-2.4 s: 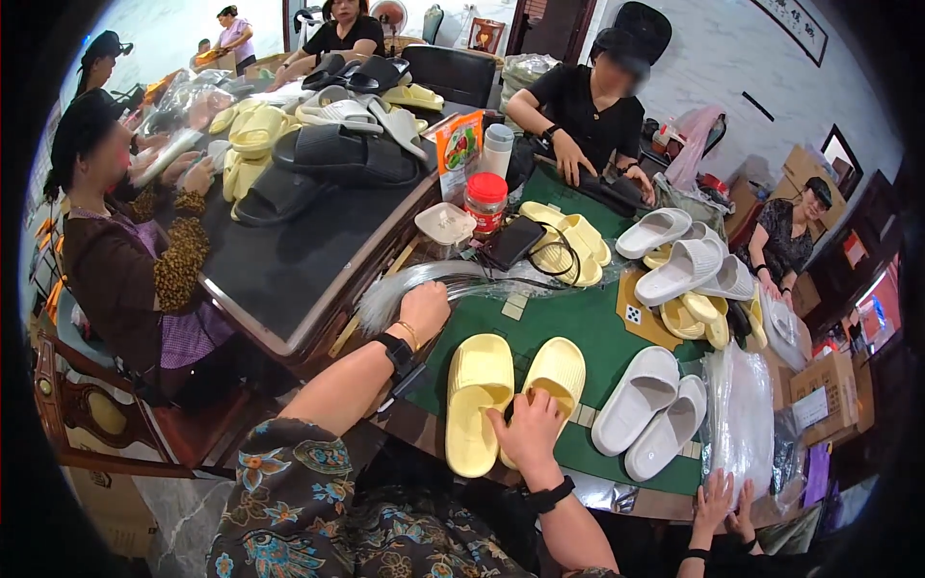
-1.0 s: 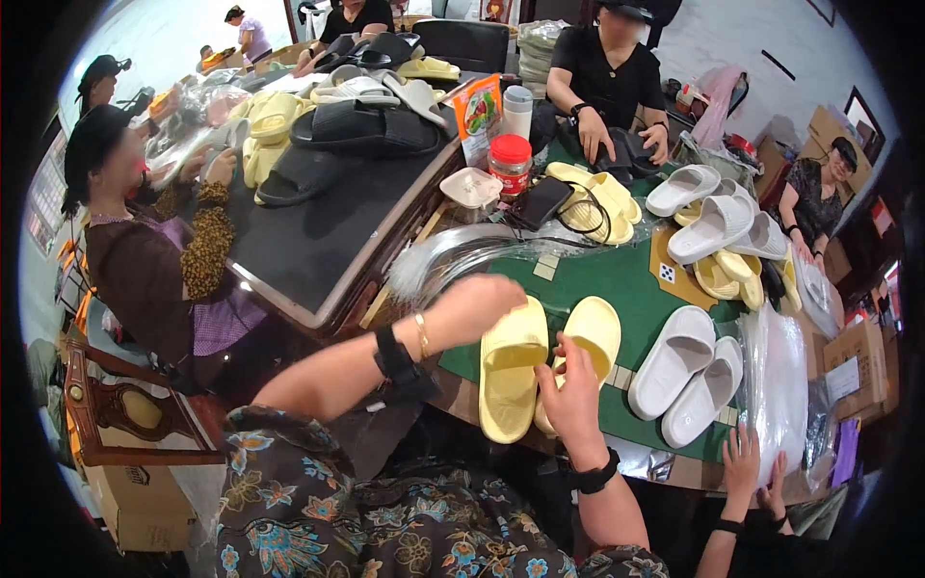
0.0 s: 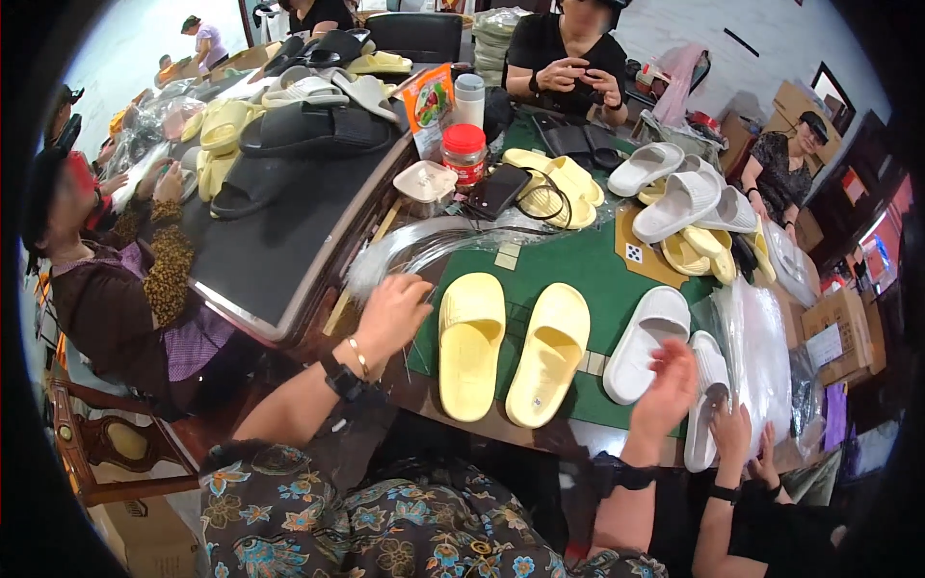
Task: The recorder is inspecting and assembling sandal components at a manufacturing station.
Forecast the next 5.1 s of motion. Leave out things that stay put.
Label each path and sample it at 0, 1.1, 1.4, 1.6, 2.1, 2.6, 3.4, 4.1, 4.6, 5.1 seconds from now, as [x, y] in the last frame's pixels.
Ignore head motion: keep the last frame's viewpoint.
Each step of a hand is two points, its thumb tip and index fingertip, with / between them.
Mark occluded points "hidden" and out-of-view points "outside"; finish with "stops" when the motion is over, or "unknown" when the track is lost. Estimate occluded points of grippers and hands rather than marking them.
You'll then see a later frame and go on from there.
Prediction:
thin clear plastic tie: [423, 311] [539, 376] [546, 378] [553, 396] [513, 349] [520, 414] [469, 448] [521, 372] [550, 356] [540, 337]
left hand: [426, 310]/[427, 289] [527, 403]/[537, 373] [531, 394]/[540, 359] [542, 408]/[552, 391] [499, 352]/[500, 346] [497, 426]/[507, 419] [453, 455]/[453, 448] [485, 377]/[485, 374] [494, 375]/[497, 369] [491, 344]/[488, 343]
right hand: [683, 355]/[670, 341] [576, 391]/[551, 383] [614, 398]/[576, 388] [613, 401]/[574, 394] [688, 374]/[703, 353] [522, 427]/[525, 413] [470, 471]/[480, 470] [545, 396]/[545, 381] [600, 357]/[600, 350] [590, 333]/[590, 329]

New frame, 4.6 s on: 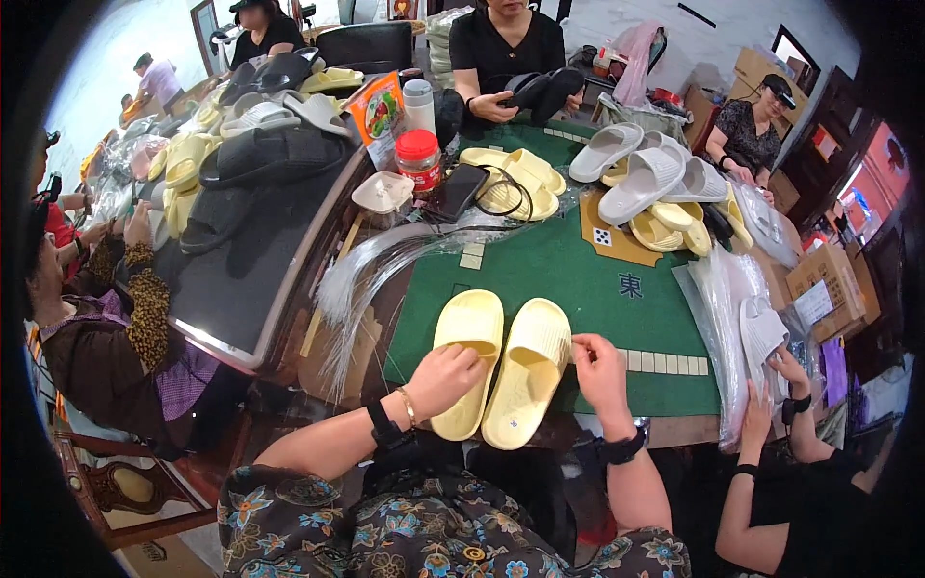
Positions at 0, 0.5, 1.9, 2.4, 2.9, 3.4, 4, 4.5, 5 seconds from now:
thin clear plastic tie: [526, 351] [515, 333] [514, 304] [515, 308] [513, 309] [515, 311] [521, 309] [523, 309] [510, 314]
left hand: [472, 377]/[475, 370] [464, 346]/[462, 346] [505, 310]/[504, 305] [507, 312]/[506, 306] [505, 314]/[505, 310] [509, 315]/[509, 310] [514, 315]/[513, 310] [516, 316]/[518, 310] [505, 319]/[508, 312]
right hand: [578, 346]/[577, 338] [566, 323]/[566, 318] [526, 306]/[523, 302] [523, 310]/[522, 306] [519, 312]/[518, 309] [523, 314]/[520, 312] [527, 313]/[528, 313] [527, 314]/[526, 313] [511, 318]/[511, 317]

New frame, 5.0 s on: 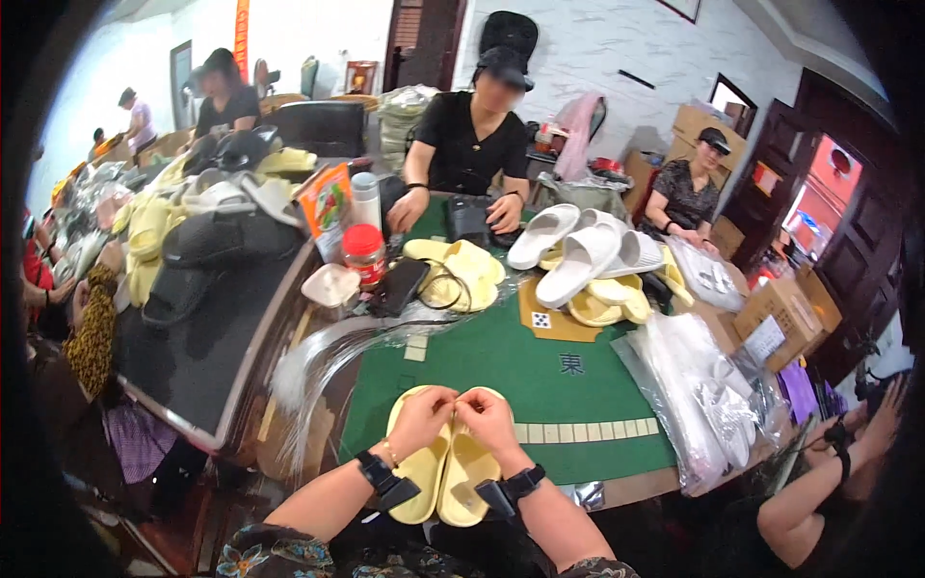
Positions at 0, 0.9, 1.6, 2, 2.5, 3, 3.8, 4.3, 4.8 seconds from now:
yellow slide sandal (left foot): [515, 480] [515, 480] [515, 480] [428, 460] [424, 450] [442, 433] [577, 383] stops
yellow slide sandal (right foot): [470, 462] [470, 462] [470, 462] [474, 462] [476, 450] [504, 435] [621, 392] stops
black slide sandal (left foot): [228, 237] [228, 237] [228, 237] [228, 237] [226, 235] [217, 239] [394, 419] [433, 435] [436, 417]
black slide sandal (right foot): [243, 254] [243, 254] [243, 254] [243, 254] [246, 251] [226, 258] [408, 490] [428, 499] [513, 386]
left hand: [450, 405]/[453, 398] [448, 406]/[448, 402] [462, 402]/[461, 398] [447, 389]/[448, 379] [207, 247]/[194, 229] [196, 238]/[197, 232] [370, 386]/[362, 384] [448, 430]/[442, 414] [400, 448]/[378, 405]
right hand: [456, 404]/[456, 403] [454, 405]/[454, 406] [469, 399]/[470, 401] [478, 395]/[478, 393] [467, 472]/[463, 453] [460, 439]/[472, 426] [461, 431]/[463, 391] [477, 423]/[475, 404] [553, 400]/[548, 395]

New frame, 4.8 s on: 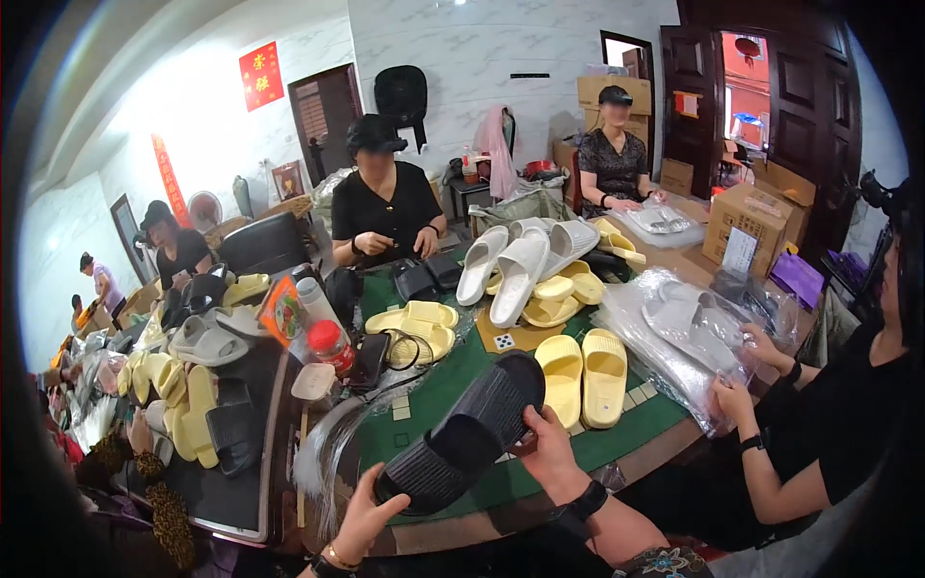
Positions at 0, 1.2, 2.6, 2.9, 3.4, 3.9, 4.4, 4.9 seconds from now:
black slide sandal (left foot): [439, 460] [424, 474] [434, 486] stops
black slide sandal (right foot): [488, 409] [497, 463] [464, 462] stops
left hand: [407, 494]/[381, 465] [412, 470]/[376, 435] [428, 510]/[399, 481] [428, 510]/[399, 481] [428, 512]/[401, 484] [427, 509]/[402, 482] [338, 470]/[331, 464] [327, 457]/[325, 458]
right hand: [526, 408]/[523, 405] [500, 452]/[502, 414] [582, 360]/[537, 337] [540, 370]/[531, 346] [582, 341]/[556, 317] [573, 347]/[553, 338] [479, 466]/[477, 467] [481, 489]/[478, 491]

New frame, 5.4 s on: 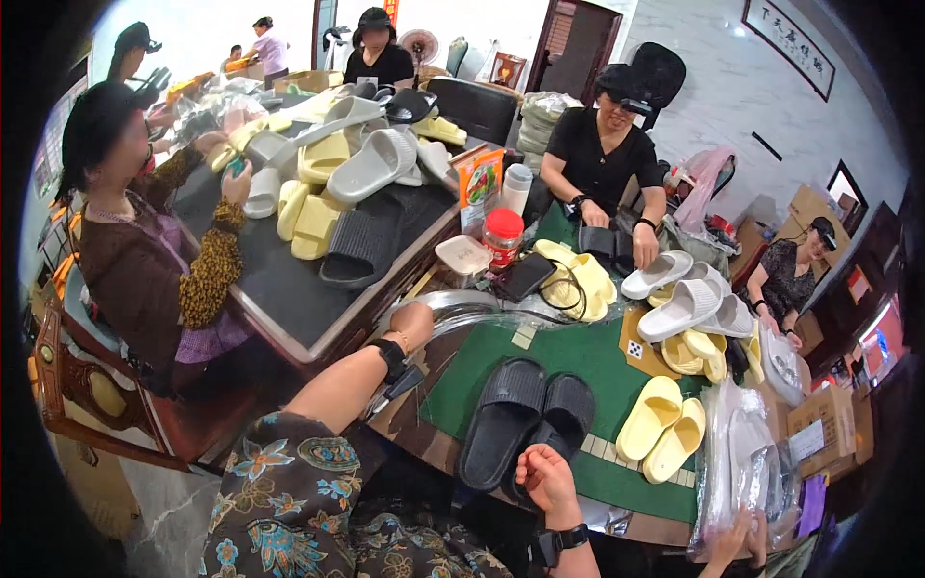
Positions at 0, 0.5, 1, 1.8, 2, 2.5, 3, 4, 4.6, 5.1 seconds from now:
thin clear plastic tie: hidden [431, 302] [401, 239] [481, 401] [516, 447] [493, 438] [493, 489] [513, 446] [522, 444] [541, 410]
left hand: [427, 321]/[422, 322] [430, 299]/[426, 308] [382, 206]/[386, 208] [503, 424]/[508, 429] [498, 414]/[508, 419] [473, 411]/[485, 415] [481, 465]/[478, 478] [502, 425]/[494, 437] [505, 449]/[498, 436] [494, 395]/[497, 390]
right hand: [533, 452]/[528, 452] [533, 452]/[527, 453] [532, 453]/[527, 453] [511, 457]/[517, 427] [524, 461]/[514, 462] [525, 467]/[533, 440] [513, 489]/[510, 491] [527, 458]/[538, 440] [537, 449]/[542, 439] [587, 431]/[586, 425]

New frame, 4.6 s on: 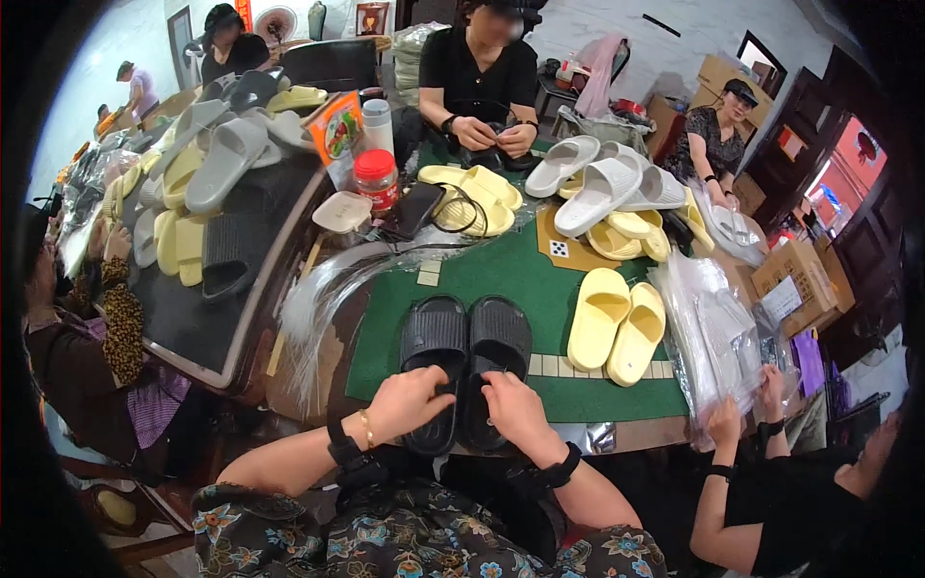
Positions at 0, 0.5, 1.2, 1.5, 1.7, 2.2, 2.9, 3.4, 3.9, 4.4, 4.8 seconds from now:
thin clear plastic tie: [467, 389] [471, 347] [465, 313] [468, 304] [468, 317] [461, 316] [461, 313] [455, 317] [457, 316] [461, 319] [463, 322]
left hand: [450, 400]/[438, 389] [415, 348]/[417, 341] [419, 304]/[412, 306] [445, 298]/[446, 294] [453, 316]/[455, 312] [450, 313]/[451, 310] [454, 313]/[458, 310] [449, 316]/[450, 316] [449, 316]/[449, 316] [456, 319]/[453, 316] [458, 320]/[455, 316]
right hand: [485, 388]/[487, 376] [530, 354]/[527, 347] [512, 306]/[512, 305] [493, 297]/[492, 288] [483, 309]/[483, 304] [473, 308]/[474, 303] [469, 316]/[471, 315] [461, 316]/[462, 314] [461, 318]/[463, 318] stops

